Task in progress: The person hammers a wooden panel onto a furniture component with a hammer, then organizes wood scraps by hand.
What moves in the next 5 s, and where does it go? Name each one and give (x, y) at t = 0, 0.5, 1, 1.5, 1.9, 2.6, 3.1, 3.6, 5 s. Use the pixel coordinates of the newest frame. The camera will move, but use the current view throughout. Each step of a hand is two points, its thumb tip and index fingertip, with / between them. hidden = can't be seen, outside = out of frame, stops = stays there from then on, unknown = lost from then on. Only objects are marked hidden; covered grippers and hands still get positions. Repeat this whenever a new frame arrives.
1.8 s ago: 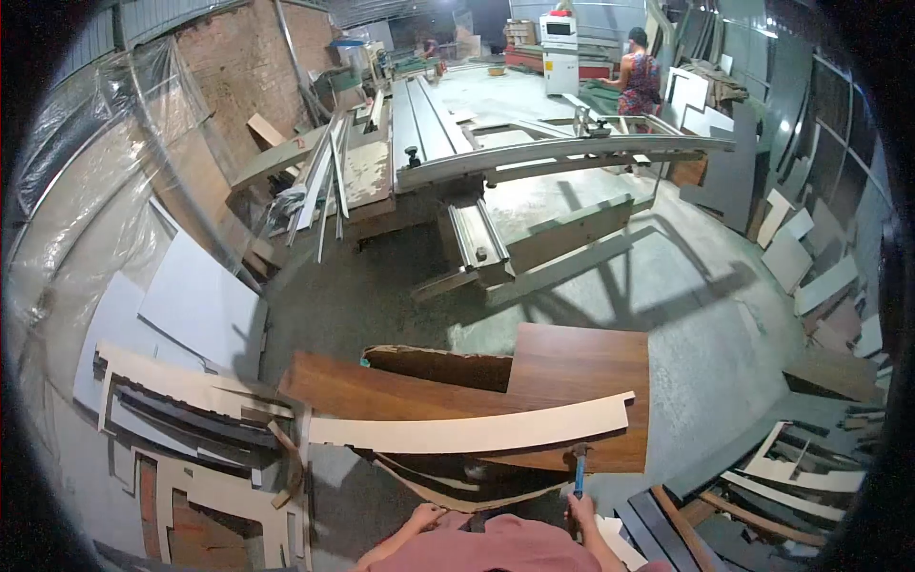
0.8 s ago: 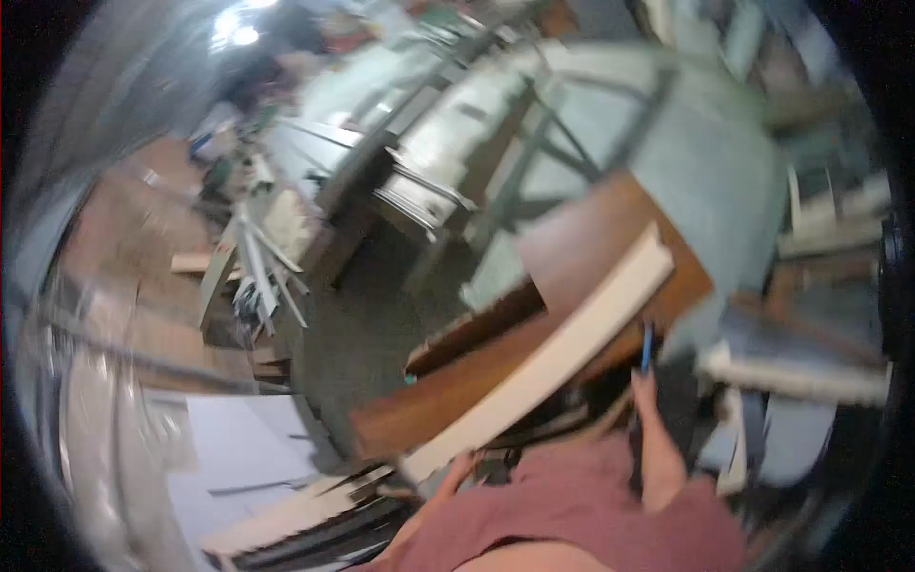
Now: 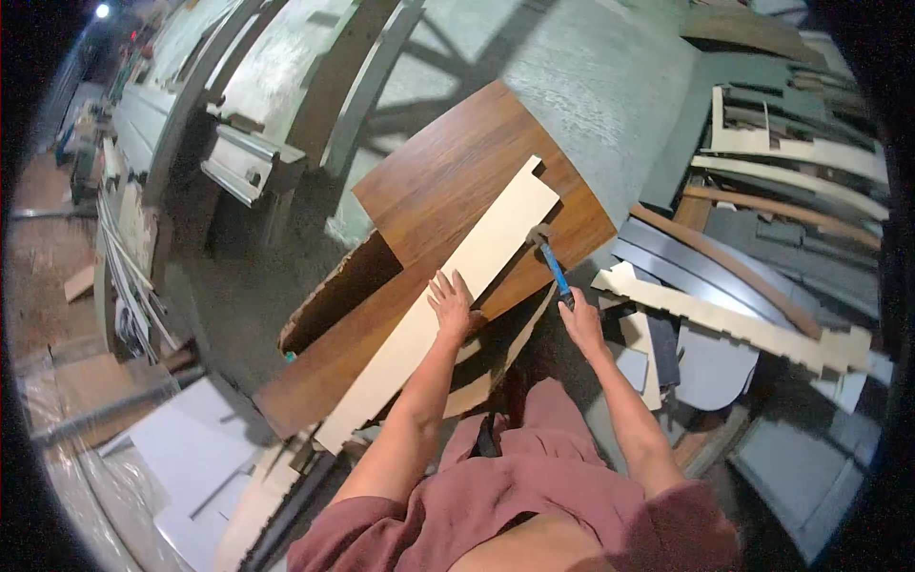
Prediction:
blue-handled claw hammer: (553, 266) (554, 233) (562, 259) (559, 257) (559, 247) (573, 270) (535, 288) (501, 274) (454, 325)
long cream plank with small notches: (449, 296) (444, 309) (418, 316) (415, 311) (434, 300) (430, 304) (422, 310) (421, 311) (397, 324)
left hand: (478, 311)/(451, 272) (463, 303)/(452, 267) (450, 295)/(449, 268) (466, 295)/(444, 261) (483, 288)/(449, 256) (484, 288)/(448, 256) (474, 301)/(435, 271) (470, 299)/(436, 267) (421, 333)/(382, 303)
right hand: (561, 304)/(569, 290) (563, 269)/(570, 258) (565, 292)/(575, 280) (559, 298)/(568, 291) (566, 285)/(574, 269) (578, 306)/(586, 292) (545, 321)/(552, 304) (514, 306)/(518, 289) (466, 362)/(471, 343)

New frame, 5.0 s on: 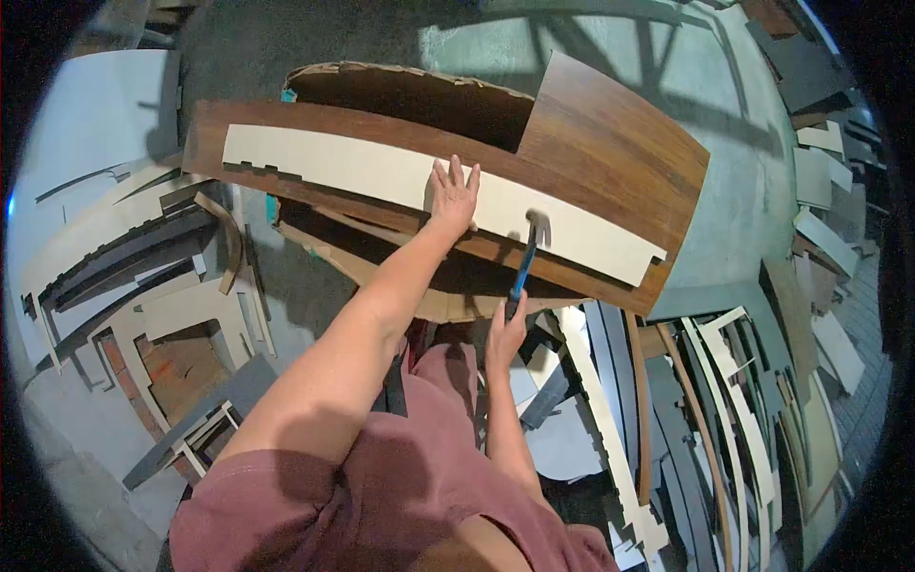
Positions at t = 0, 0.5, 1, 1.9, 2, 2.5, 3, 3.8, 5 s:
blue-handled claw hammer: (526, 262) (499, 251) (451, 206) (445, 222) (446, 214) (426, 256) (434, 254) (441, 258) (341, 185)
long cream plank with small notches: (452, 189) (430, 184) (414, 179) (385, 172) (386, 172) (387, 172) (365, 176) (358, 178) (352, 163)
left hand: (471, 224)/(476, 163) (429, 214)/(408, 152) unknown
right hand: (503, 302)/(521, 290) (481, 291)/(499, 279) (438, 252)/(455, 238) (423, 270)/(441, 252) (425, 258)/(444, 242) (414, 296)/(432, 278) (424, 297)/(435, 290) (438, 297)/(446, 302) (314, 224)/(330, 227)

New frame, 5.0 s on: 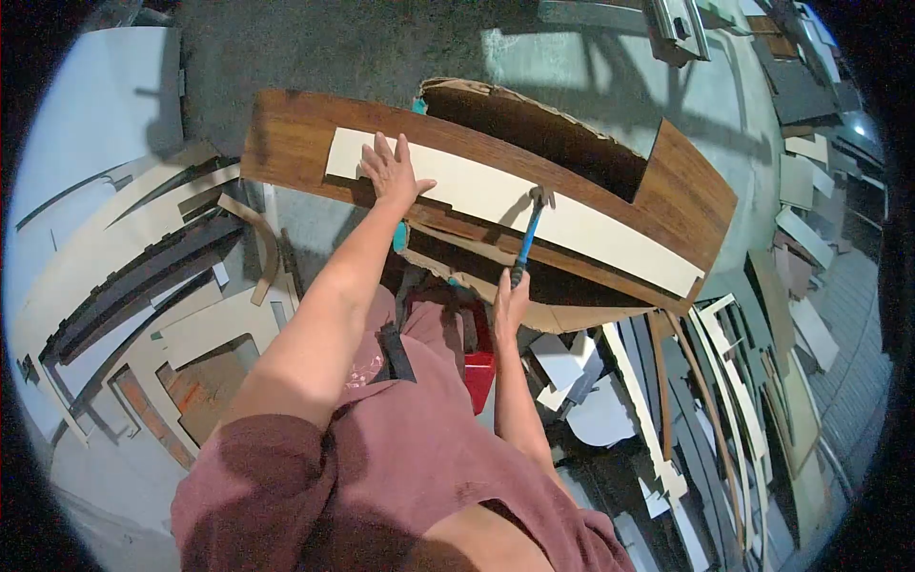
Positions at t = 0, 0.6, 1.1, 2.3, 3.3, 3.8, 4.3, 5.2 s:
blue-handled claw hammer: (529, 235) (494, 235) (467, 218) (400, 220) (487, 384) (538, 365) (585, 319) (601, 337)
long cream plank with small notches: (526, 207) (523, 206) (518, 207) (502, 203) (574, 245) (587, 244) (641, 283) (623, 357)
left hand: (430, 182)/(400, 135) (404, 184)/(368, 144) (397, 193)/(365, 155) (364, 213)/(349, 174) (444, 248)/(477, 194) (451, 219)/(487, 173) (488, 280)/(543, 223) (481, 388)/(529, 364)
right hand: (505, 271)/(513, 272) (486, 278)/(492, 277) (460, 262)/(468, 262) (412, 264)/(423, 262) (463, 410)/(471, 408) (526, 399)/(534, 396) (578, 336)/(594, 327) (640, 362)/(631, 330)

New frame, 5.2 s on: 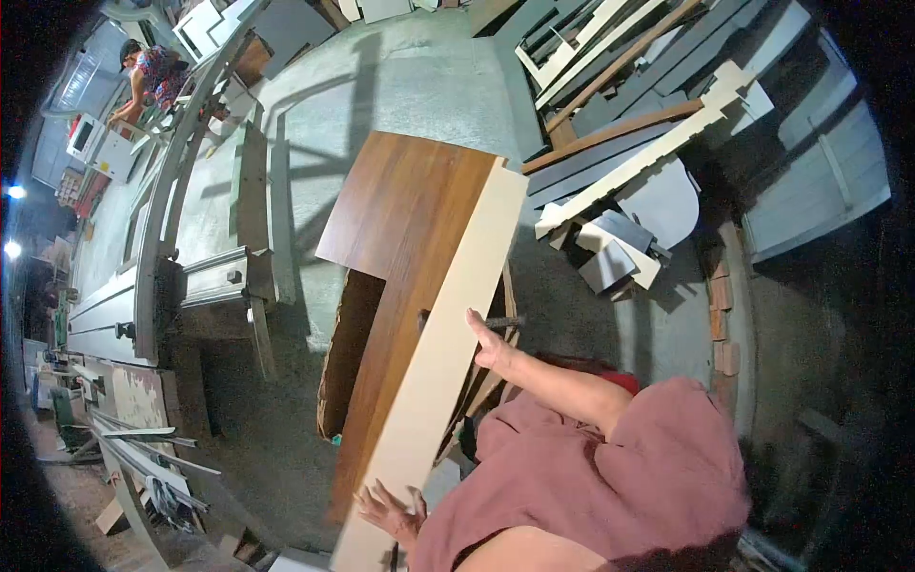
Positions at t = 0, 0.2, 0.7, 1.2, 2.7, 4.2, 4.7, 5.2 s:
long cream plank with small notches: (445, 352) (420, 373) (447, 355) (510, 138) hidden hidden hidden hidden
left hand: (417, 495)/(374, 483) (418, 515)/(384, 504) (381, 446)/(367, 416) (547, 123)/(535, 128) (595, 337)/(592, 360) (578, 340)/(566, 360) (577, 399)/(577, 406) (534, 450)/(537, 457)

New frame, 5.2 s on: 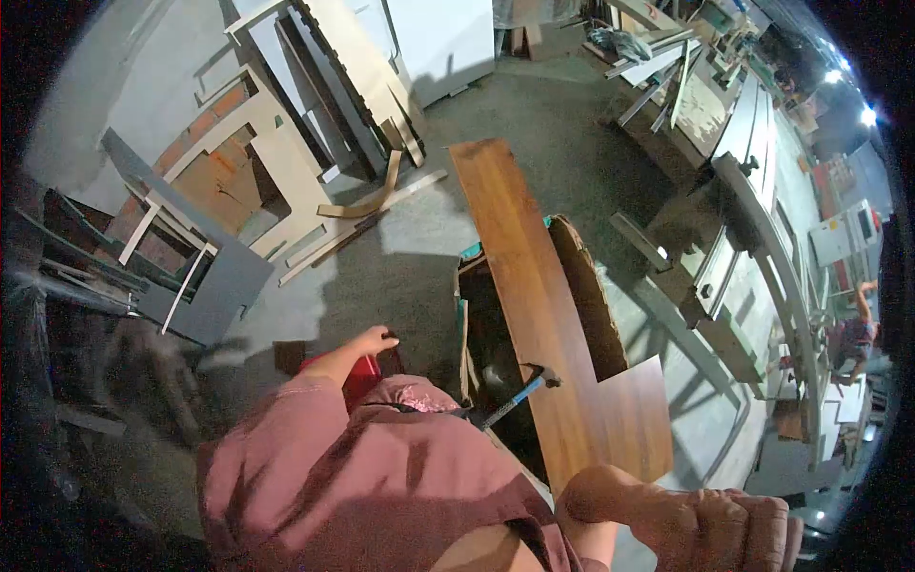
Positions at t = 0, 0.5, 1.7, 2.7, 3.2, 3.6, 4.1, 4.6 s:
L-shaped cream offcut with toothed edge: (360, 60) (360, 60) (360, 60) (360, 60) (360, 60) (360, 60) (334, 19) (371, 16)
left hand: (399, 345)/(387, 335) (369, 388)/(361, 381) (313, 255)/(312, 262) (298, 194)/(297, 204) (308, 170)/(305, 171) (311, 42)/(304, 48) outside outside

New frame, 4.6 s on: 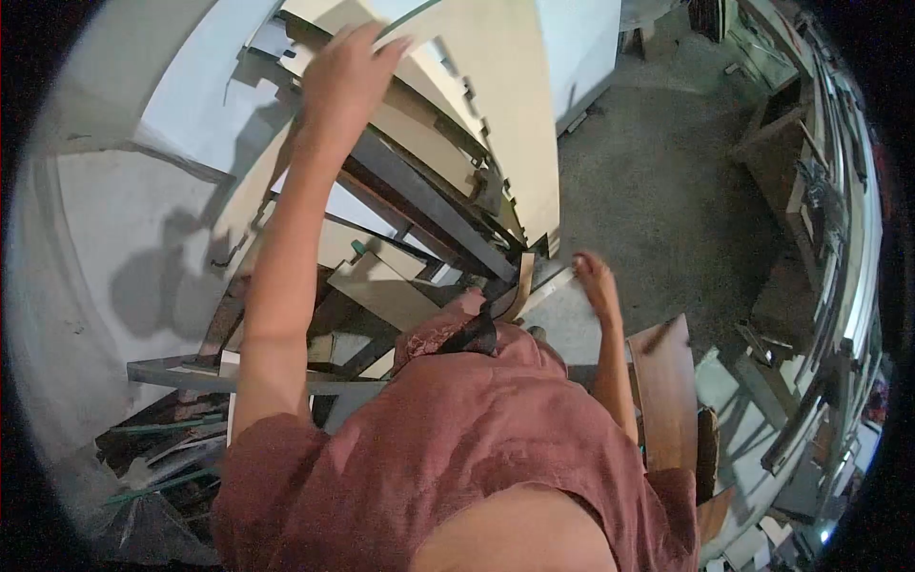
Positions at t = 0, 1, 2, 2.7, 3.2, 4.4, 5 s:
L-shaped cream offcut with toothed edge: (512, 100) (662, 100) outside (554, 14) (535, 2) (569, 29) (569, 29)
plain cream plank with green edge: (422, 93) (422, 93) (422, 93) (422, 93) (422, 93) (436, 74) (750, 131)
left hand: (401, 38)/(374, 24) (549, 33)/(518, 13) outside outside outside outside (734, 157)/(766, 80)
right hand: (578, 261)/(576, 256) (707, 79)/(687, 77) (610, 248)/(599, 250) (568, 321)/(559, 322) (568, 323)/(561, 324) (552, 297)/(554, 295) (630, 123)/(672, 111)

